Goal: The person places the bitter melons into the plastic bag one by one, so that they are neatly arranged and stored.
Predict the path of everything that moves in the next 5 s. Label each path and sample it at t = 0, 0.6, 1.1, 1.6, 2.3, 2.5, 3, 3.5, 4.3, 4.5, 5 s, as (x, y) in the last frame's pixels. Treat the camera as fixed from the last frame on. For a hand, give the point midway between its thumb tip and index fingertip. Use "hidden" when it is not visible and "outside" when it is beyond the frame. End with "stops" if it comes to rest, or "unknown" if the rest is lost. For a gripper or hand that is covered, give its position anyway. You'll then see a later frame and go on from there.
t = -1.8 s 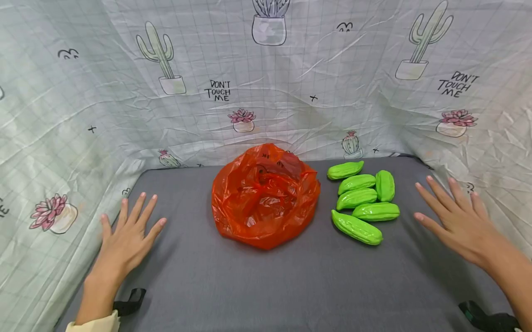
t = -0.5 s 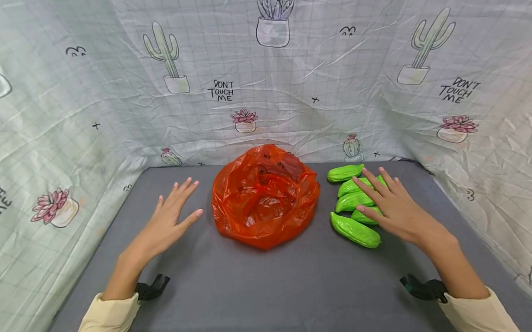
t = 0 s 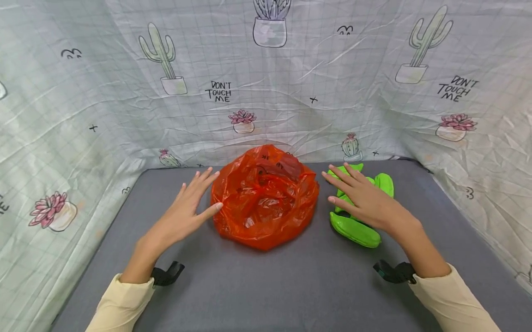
left hand: (218, 190) (252, 183) (243, 191) (227, 195) (220, 186) (226, 190) (222, 204) (222, 206) (215, 200) (217, 198) (220, 195)
right hand: (325, 188) (299, 178) (290, 188) (302, 196) (300, 193) (296, 190) (299, 195) (302, 196) (300, 196) (300, 190) (336, 190)

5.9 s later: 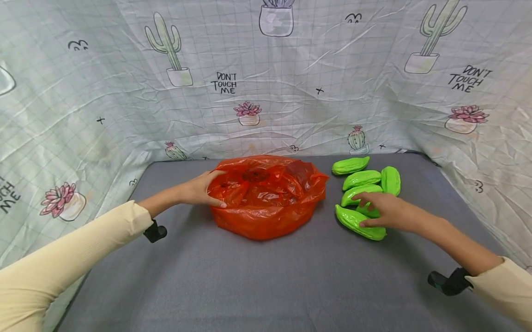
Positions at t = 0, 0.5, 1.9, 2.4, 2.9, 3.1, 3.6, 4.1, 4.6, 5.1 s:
green bitter melon: (360, 223) (359, 222) (359, 191) (352, 180) (337, 173) (330, 169) (314, 171) (303, 169) (285, 170) (267, 172)
right hand: (354, 215) (352, 223) (357, 194) (348, 183) (334, 175) (327, 173) (312, 174) (301, 171) (279, 172) (259, 175)

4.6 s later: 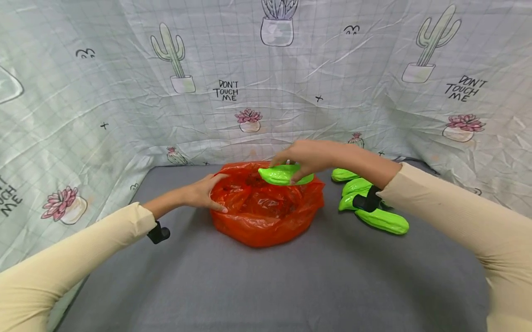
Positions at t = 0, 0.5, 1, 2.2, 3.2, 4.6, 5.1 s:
green bitter melon: (285, 175) (267, 177) (260, 176) (254, 187) (257, 190) (263, 194) (263, 194)
right hand: (279, 177) (259, 179) (252, 176) (246, 188) (248, 189) (321, 176) (365, 193)

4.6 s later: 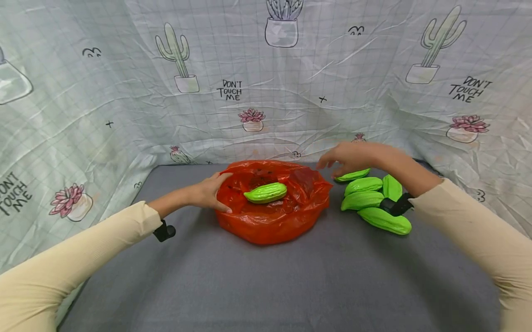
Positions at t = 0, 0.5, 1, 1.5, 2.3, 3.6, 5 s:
green bitter melon: (386, 220) (386, 220) (386, 220) (386, 220) (386, 218) (386, 211) (378, 198)
right hand: (324, 176) (368, 193) (386, 207) (383, 215) (376, 218) (375, 210) (370, 198)

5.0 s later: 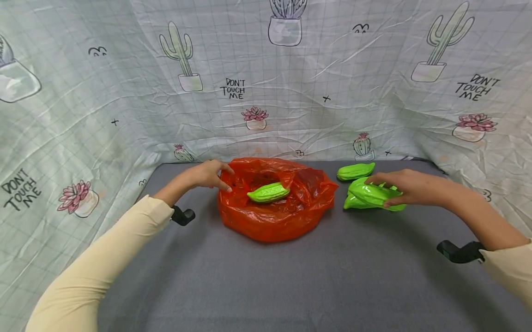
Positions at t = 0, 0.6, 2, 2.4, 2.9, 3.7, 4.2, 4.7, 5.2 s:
green bitter melon: (378, 196) (368, 186) (307, 166) (301, 168) (295, 168) (284, 169) (278, 174) (274, 179) (272, 181)
left hand: (230, 182) (231, 183) (231, 192) (230, 194) (231, 194) (224, 192) (228, 191) (230, 197) (230, 198)
right hand: (373, 197) (366, 187) (306, 168) (299, 170) (290, 170) (280, 172) (271, 177) (268, 183) (265, 183)

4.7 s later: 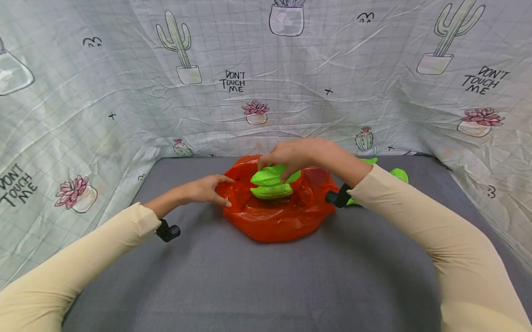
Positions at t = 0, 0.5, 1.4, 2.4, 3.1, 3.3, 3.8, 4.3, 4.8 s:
green bitter melon: (275, 175) (273, 178) (272, 186) (263, 195) (267, 201) stops
right hand: (269, 179) (266, 180) (263, 188) (254, 197) (277, 180) (298, 170) (343, 168) (362, 185) (368, 193)

